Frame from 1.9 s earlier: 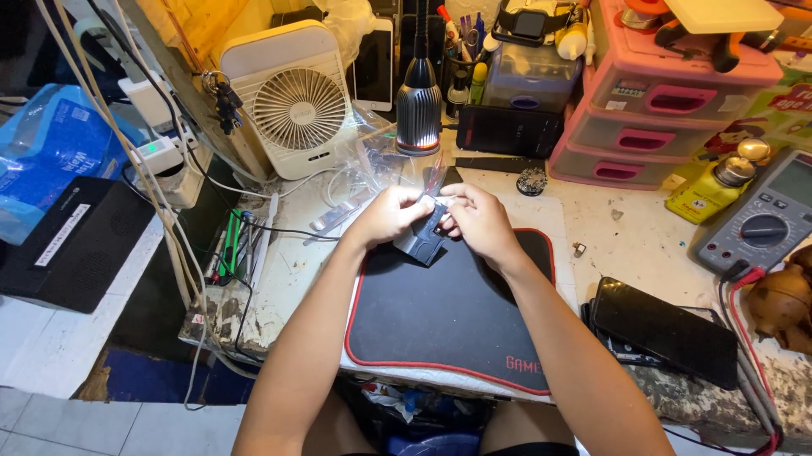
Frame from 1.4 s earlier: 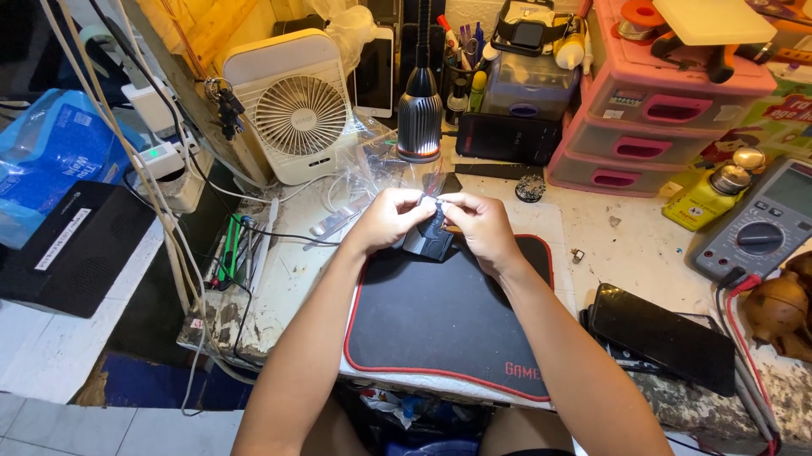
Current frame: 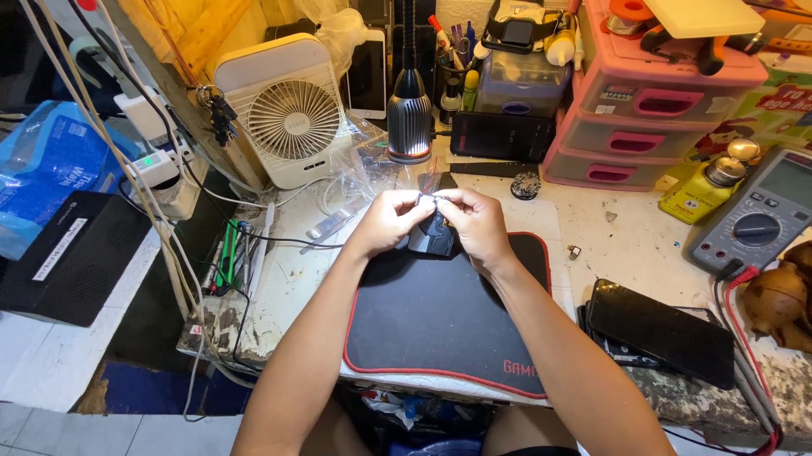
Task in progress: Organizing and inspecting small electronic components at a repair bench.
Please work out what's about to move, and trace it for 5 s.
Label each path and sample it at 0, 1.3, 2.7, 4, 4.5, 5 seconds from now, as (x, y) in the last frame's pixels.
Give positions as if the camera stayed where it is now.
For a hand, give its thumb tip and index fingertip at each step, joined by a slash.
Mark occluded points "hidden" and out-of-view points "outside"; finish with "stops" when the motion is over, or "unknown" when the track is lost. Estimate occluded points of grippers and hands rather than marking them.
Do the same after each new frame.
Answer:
flat black phone battery: (433, 231) (432, 227) (420, 253) (418, 220) (428, 221) (427, 228)
left hand: (430, 206)/(425, 221) (432, 206)/(421, 218) (426, 231)/(403, 241) (415, 194)/(416, 201) (424, 205)/(430, 202) (427, 206)/(429, 211)
right hand: (435, 201)/(433, 189) (442, 200)/(435, 195) (439, 225)/(435, 221) (393, 347)/(402, 361) (446, 200)/(439, 209) (439, 205)/(439, 197)

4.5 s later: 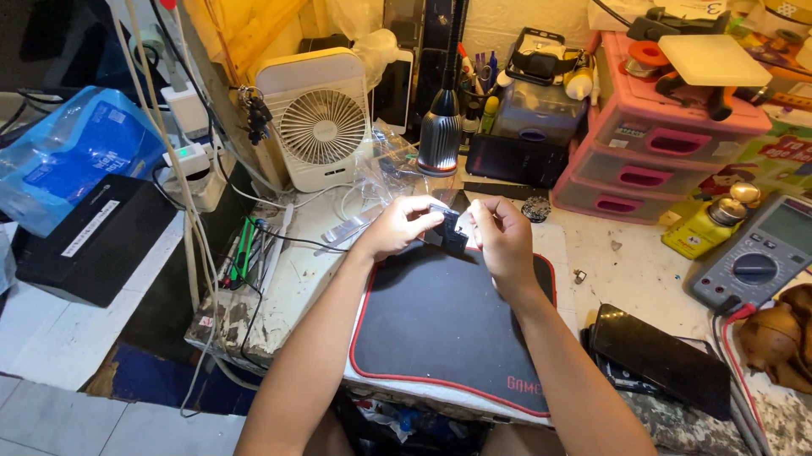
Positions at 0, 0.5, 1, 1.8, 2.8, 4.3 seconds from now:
flat black phone battery: (448, 229) (446, 237) (440, 228) (435, 252) stops
left hand: (444, 214)/(450, 212) (447, 216)/(449, 220) (439, 207)/(444, 208) (443, 222)/(443, 232) stops
right hand: (468, 211)/(460, 219) (459, 215)/(460, 208) (474, 207)/(471, 213) (448, 221)/(448, 218) (454, 226)/(454, 228) (456, 224)/(456, 226)

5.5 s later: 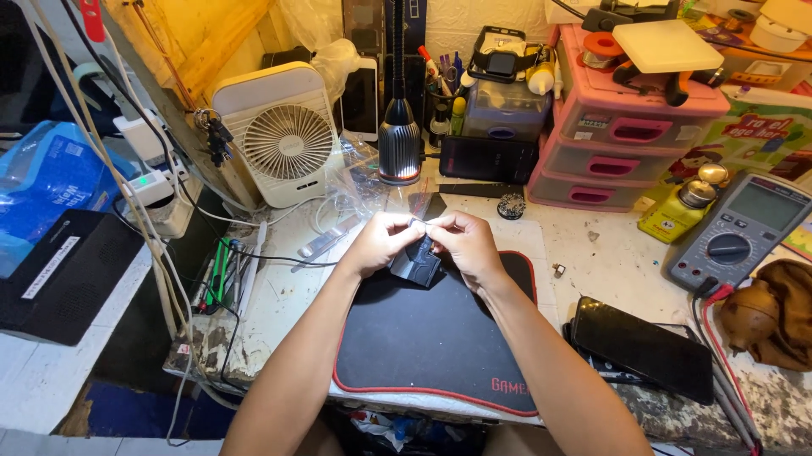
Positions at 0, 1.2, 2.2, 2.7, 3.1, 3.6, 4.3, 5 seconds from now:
flat black phone battery: (417, 258) (417, 255) (418, 252) (423, 260) (408, 234) (421, 239) (426, 246) (462, 248)
clear zip bag with red seal: (372, 191) (372, 191) (372, 191) (372, 191) (372, 191) (372, 191) (370, 186) (440, 239)
left hand: (420, 228)/(424, 237) (420, 227)/(425, 234) (414, 225)/(419, 233) (420, 235)/(420, 245) (405, 214)/(406, 223) (413, 231)/(419, 229) (361, 198)/(327, 163) (398, 217)/(397, 218)
right hand: (425, 229)/(425, 223) (424, 224)/(425, 218) (429, 219)/(426, 215) (430, 221)/(429, 219) (411, 271)/(429, 304) (401, 281)/(420, 304) (429, 241)/(426, 215) (454, 234)/(455, 235)

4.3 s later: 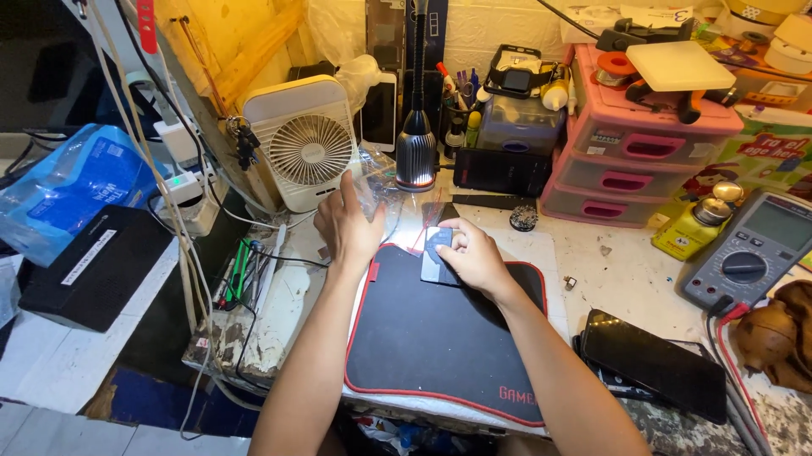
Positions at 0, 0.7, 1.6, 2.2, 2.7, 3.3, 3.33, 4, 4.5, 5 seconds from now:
flat black phone battery: (440, 256) (475, 258) (463, 316) stops
clear zip bag with red seal: (388, 196) (454, 248) (484, 328) stops
left hand: (379, 207)/(348, 173) (415, 226)/(413, 227) (402, 208)/(393, 191) (398, 209)/(388, 186) (379, 197)/(380, 178) (388, 181)/(397, 167) (383, 181)/(393, 168) (380, 192)/(382, 171) (391, 184)/(388, 181) (395, 176)/(392, 173)
right hand: (443, 251)/(441, 226) (468, 244)/(470, 245) (447, 298)/(461, 305) (449, 295)/(461, 305) (449, 298)/(464, 307) (445, 302)/(464, 307) (445, 302)/(464, 307) (445, 295)/(458, 308) stops

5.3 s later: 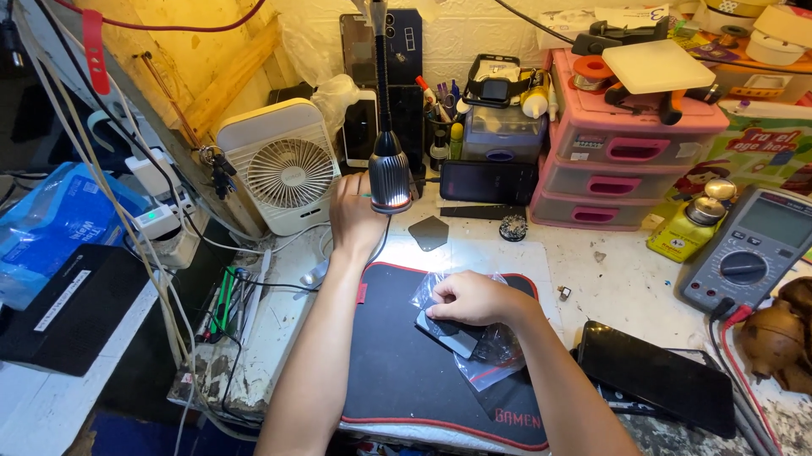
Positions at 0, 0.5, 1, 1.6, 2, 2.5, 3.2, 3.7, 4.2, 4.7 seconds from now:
flat black phone battery: (450, 328) (450, 327) (450, 315) (440, 305) stops
left hand: (376, 190)/(378, 184) (377, 206)/(376, 174) (359, 205)/(366, 188) (346, 205)/(363, 192) (348, 217)/(366, 203) (367, 205)/(364, 182) (374, 203)/(370, 190) (374, 212)/(370, 188) (373, 217)/(370, 188) (380, 209)/(370, 191)
right hand: (436, 308)/(449, 321) (436, 308)/(449, 321) (432, 299)/(449, 307) (433, 284)/(443, 296) stops

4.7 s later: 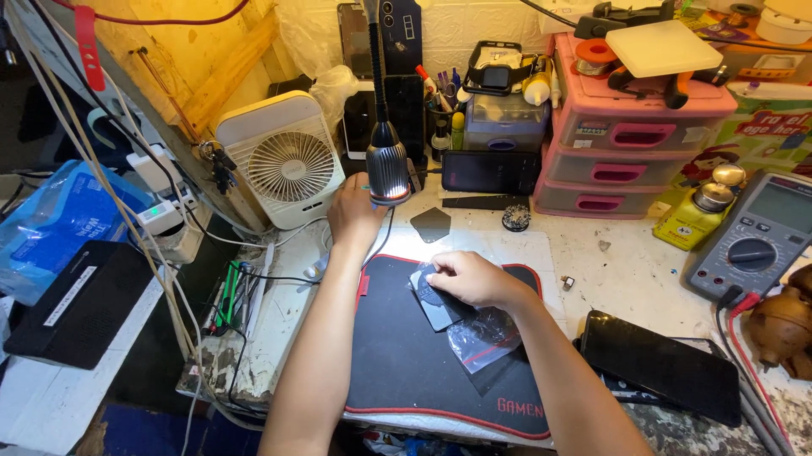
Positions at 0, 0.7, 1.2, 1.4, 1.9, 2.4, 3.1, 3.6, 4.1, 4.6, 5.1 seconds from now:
flat black phone battery: (440, 300) (441, 299) (441, 299) (441, 298) (440, 298) (441, 298) (444, 251) (423, 257) (418, 268) (417, 270) (432, 241)
left hand: (381, 202)/(371, 184) (379, 199)/(370, 183) (371, 196)/(371, 182) (370, 198)/(371, 182) (364, 202)/(371, 178) (371, 198)/(372, 180) (368, 191)/(372, 190) (413, 255)/(405, 255) (416, 267)/(407, 267) (414, 267)/(407, 267) (406, 228)/(409, 240)
right hand: (434, 277)/(445, 288) (434, 278)/(444, 289) (434, 275)/(443, 288) (434, 276)/(444, 289) (434, 278)/(446, 288) (435, 277)/(445, 289) (445, 237)/(443, 237) (438, 243)/(431, 235) (437, 247)/(426, 236) (438, 239)/(427, 238) (460, 227)/(457, 219)

